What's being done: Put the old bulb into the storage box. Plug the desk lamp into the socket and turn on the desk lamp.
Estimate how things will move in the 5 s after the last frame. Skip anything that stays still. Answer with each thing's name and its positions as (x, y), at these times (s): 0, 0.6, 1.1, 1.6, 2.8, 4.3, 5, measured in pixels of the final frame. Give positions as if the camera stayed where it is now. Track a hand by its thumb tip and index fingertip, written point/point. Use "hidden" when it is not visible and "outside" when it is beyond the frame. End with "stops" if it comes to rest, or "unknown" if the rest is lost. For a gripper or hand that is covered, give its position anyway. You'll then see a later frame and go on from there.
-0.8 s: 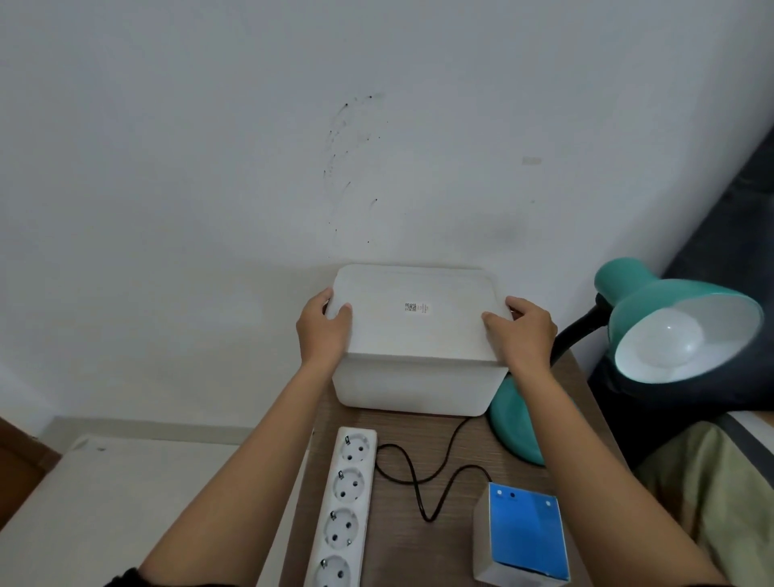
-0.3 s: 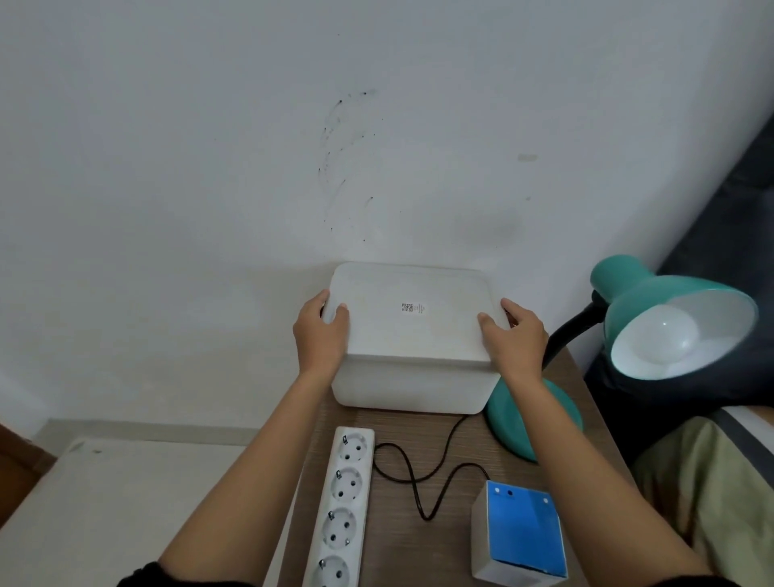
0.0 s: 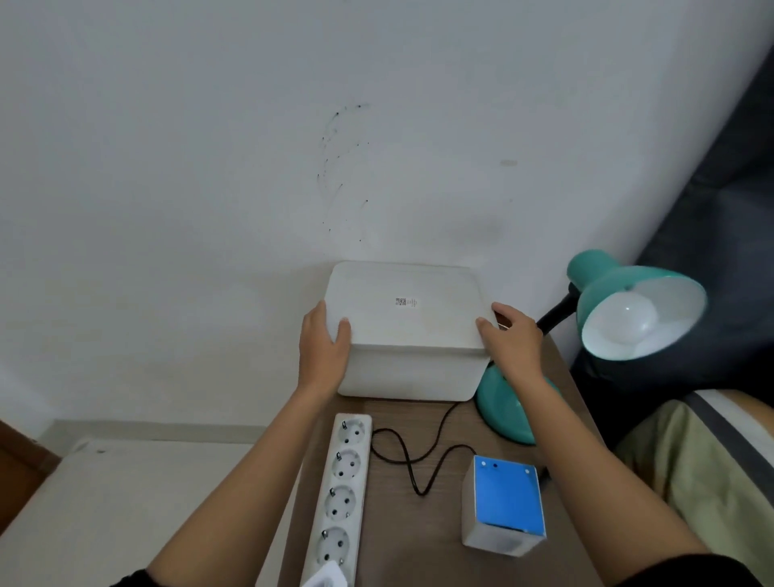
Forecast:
black lamp plug with cord: (543, 474) (543, 474) (551, 471) (519, 390) (355, 427) (356, 433) (343, 432)
left hand: (344, 318)/(329, 303) (391, 444)/(350, 403) (377, 450)/(346, 418) (383, 462)/(343, 403) (371, 468)/(365, 437) (372, 468)/(365, 440) (362, 466)/(357, 442)
right hand: (481, 317)/(496, 302) (552, 484)/(545, 447) (544, 476)/(537, 464) (501, 390)/(495, 380) (354, 424)/(357, 409) (353, 428)/(356, 422) (343, 432)/(343, 419)

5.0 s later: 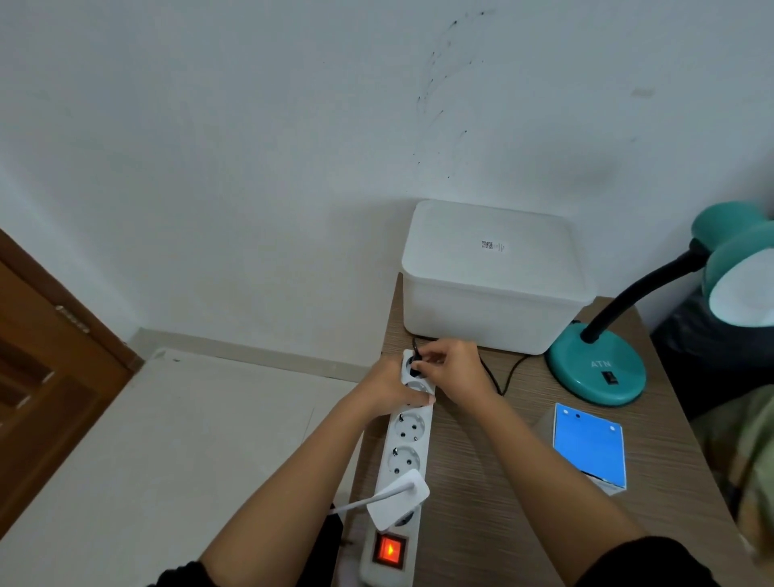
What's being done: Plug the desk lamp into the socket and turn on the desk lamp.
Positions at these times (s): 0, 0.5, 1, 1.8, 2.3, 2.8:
left hand: (434, 398)/(429, 376) (453, 352)/(437, 342) (612, 371)/(587, 343) (605, 377)/(612, 342) (604, 375)/(611, 341) (602, 377)/(586, 340)
right hand: (416, 364)/(416, 353) (493, 338)/(487, 328) (649, 384)/(652, 370) (613, 374)/(634, 352) (609, 373)/(628, 358) (607, 374)/(632, 361)

